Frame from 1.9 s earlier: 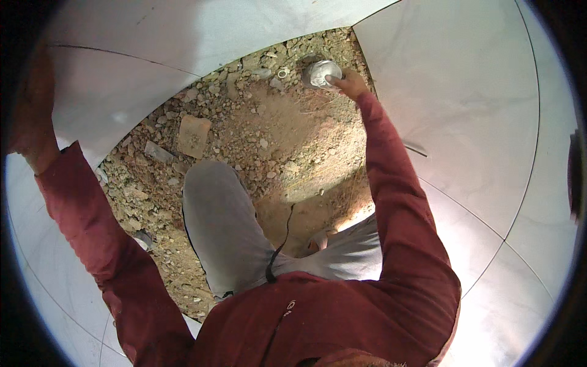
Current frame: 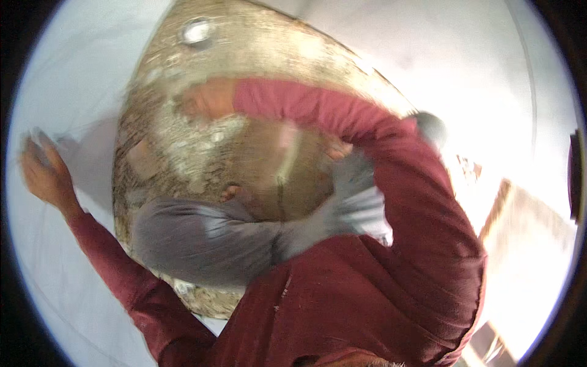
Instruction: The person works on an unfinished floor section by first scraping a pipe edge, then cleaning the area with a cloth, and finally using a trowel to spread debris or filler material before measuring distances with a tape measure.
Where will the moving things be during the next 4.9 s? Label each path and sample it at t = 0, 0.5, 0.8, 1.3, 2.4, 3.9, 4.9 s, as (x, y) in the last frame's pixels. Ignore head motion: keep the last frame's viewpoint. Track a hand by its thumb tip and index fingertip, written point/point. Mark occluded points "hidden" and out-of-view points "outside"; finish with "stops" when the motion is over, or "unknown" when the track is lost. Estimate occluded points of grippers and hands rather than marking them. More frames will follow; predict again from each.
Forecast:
steel trowel with wooden handle: hidden (383, 134) (383, 134) hidden (219, 135) (168, 155) (147, 119)
flat tan tile fragment: (142, 159) (140, 168) (139, 173) (138, 182) hidden hidden hidden
left hand: (70, 135)/(58, 125) (153, 151)/(137, 145) (147, 148)/(130, 144) (137, 176)/(123, 185) (221, 257)/(221, 258) (142, 207)/(141, 217) (145, 204)/(140, 215)
right hand: (210, 119)/(197, 111) (407, 164)/(407, 163) (384, 178)/(388, 175) (412, 141)/(411, 135) (232, 132)/(231, 116) (187, 144)/(185, 131) (165, 121)/(171, 105)

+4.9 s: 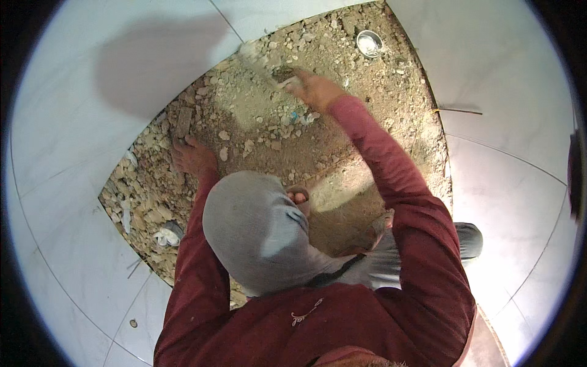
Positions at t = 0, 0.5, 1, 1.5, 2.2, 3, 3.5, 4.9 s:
steel trowel with wooden handle: (261, 66) (297, 84) (345, 31) (344, 42) (369, 27) (358, 58) (372, 57) (289, 104)
right hand: (289, 87)/(299, 78) (315, 93)/(323, 86) (365, 56)/(375, 59) (369, 56)/(379, 62) (389, 46)/(400, 42) (371, 84)/(368, 92) (388, 87)/(386, 96) (308, 116)/(318, 101)

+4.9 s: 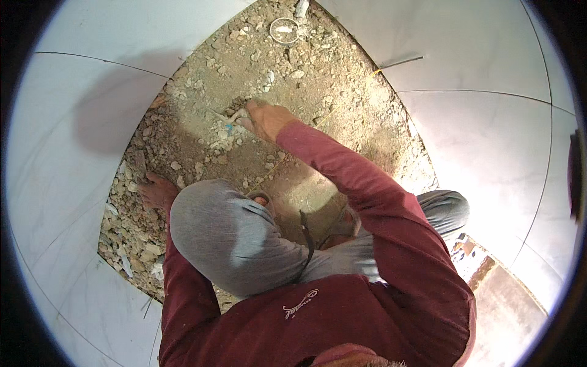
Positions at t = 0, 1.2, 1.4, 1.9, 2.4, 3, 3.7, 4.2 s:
steel trowel with wooden handle: (223, 117) (334, 70) (330, 46) (313, 18) (294, 8) (209, 88) (206, 105) (204, 118)
oblong grey rubble piece: (139, 163) (139, 163) (139, 163) (139, 163) (139, 163) (139, 163) (130, 241) (138, 251)
left hand: (148, 173)/(138, 185) (149, 173)/(138, 184) (150, 172)/(139, 182) (151, 173)/(140, 181) (152, 173)/(141, 183) (154, 169)/(142, 177) (137, 241)/(132, 247) (172, 224)/(159, 218)
right hand: (242, 122)/(251, 105) (326, 92)/(332, 99) (310, 63)/(320, 69) (322, 37)/(328, 35) (314, 25)/(318, 20) (242, 106)/(249, 83) (229, 179)/(234, 157) (237, 138)/(246, 120)

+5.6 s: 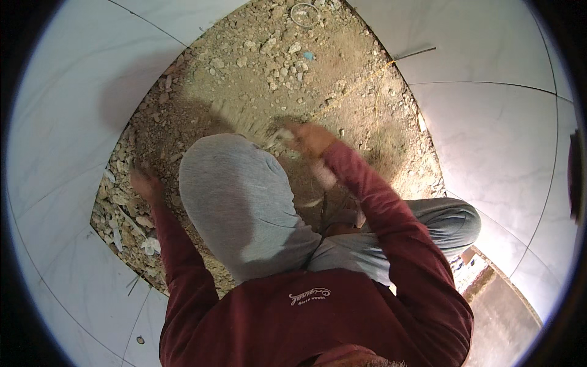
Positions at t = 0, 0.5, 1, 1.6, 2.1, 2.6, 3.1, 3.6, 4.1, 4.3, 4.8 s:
steel trowel with wooden handle: (252, 128) (302, 111) (357, 63) (275, 28) (304, 5) (294, 21) (294, 12) (293, 9) (298, 2) (255, 39) (305, 5)
left hand: (146, 163)/(139, 159) (277, 82)/(284, 70) (219, 61)/(210, 46) (215, 75)/(199, 65) unknown
right hand: (283, 145)/(283, 127) (349, 124)/(348, 105) (347, 93)/(357, 99) (308, 54)/(306, 37) (330, 16)/(330, 4) (315, 30)/(320, 21) (321, 25)/(327, 14) (319, 17)/(321, 11) (324, 9)/(317, 0) (306, 42)/(295, 34) (335, 13)/(335, 5)

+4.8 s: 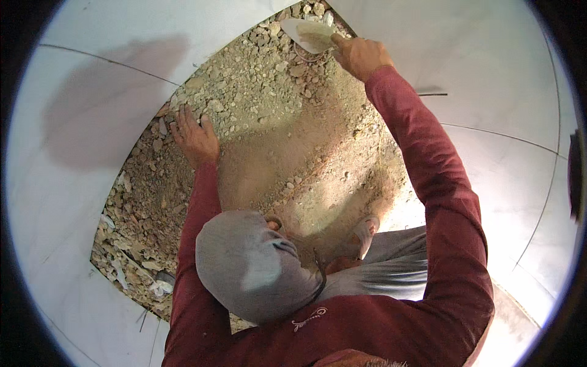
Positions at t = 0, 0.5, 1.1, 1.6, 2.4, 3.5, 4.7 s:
steel trowel with wooden handle: (309, 35) (318, 31) (385, 112) (393, 296) hidden hidden hidden
orange and black tape measure: hidden hidden (412, 282) (412, 282) (412, 282) (415, 285) (367, 326)
left hand: (204, 117)/(187, 106) (204, 125)/(190, 113) (196, 118)/(177, 109) (198, 113)/(183, 104) (175, 144)/(169, 133) (332, 313)/(339, 303) (327, 270)/(328, 260)
right hand: (342, 46)/(341, 36) (325, 55)/(323, 45) (383, 142)/(389, 140) (393, 317)/(392, 317) (393, 255)/(397, 257) (406, 277)/(418, 277) (389, 262)/(395, 257)

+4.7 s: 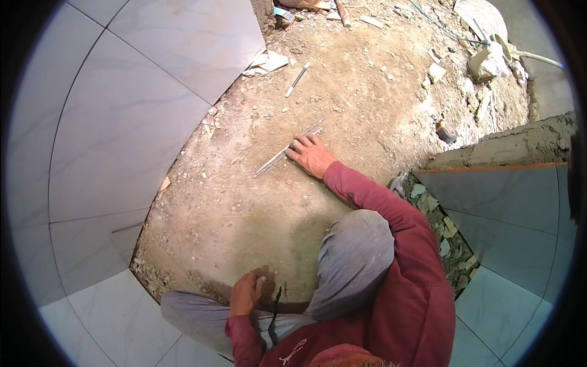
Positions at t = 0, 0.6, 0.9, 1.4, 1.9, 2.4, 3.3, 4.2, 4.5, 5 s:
thin metal rod: (285, 153) (304, 119) (403, 78) (378, 72) (374, 77) (374, 79) (380, 92) (387, 93) outside hidden
thin metal rod: (285, 149) (303, 116) (401, 74) (411, 94) (411, 94) (411, 94) (411, 94) (411, 94) hidden hidden
left hand: (264, 279)/(260, 272) (267, 281)/(263, 273) (270, 278)/(265, 269) (273, 255)/(270, 247) (266, 117)/(250, 108) (259, 112)/(243, 106) (269, 115)/(251, 107) (283, 51)/(268, 61) stops
right hand: (297, 155)/(287, 149) (332, 134)/(329, 128) (412, 104)/(416, 95) (389, 92)/(390, 87) (386, 95)/(389, 92) (385, 97)/(389, 91) (392, 107)/(394, 100) (392, 102)/(395, 104) outside/(348, 8) outside

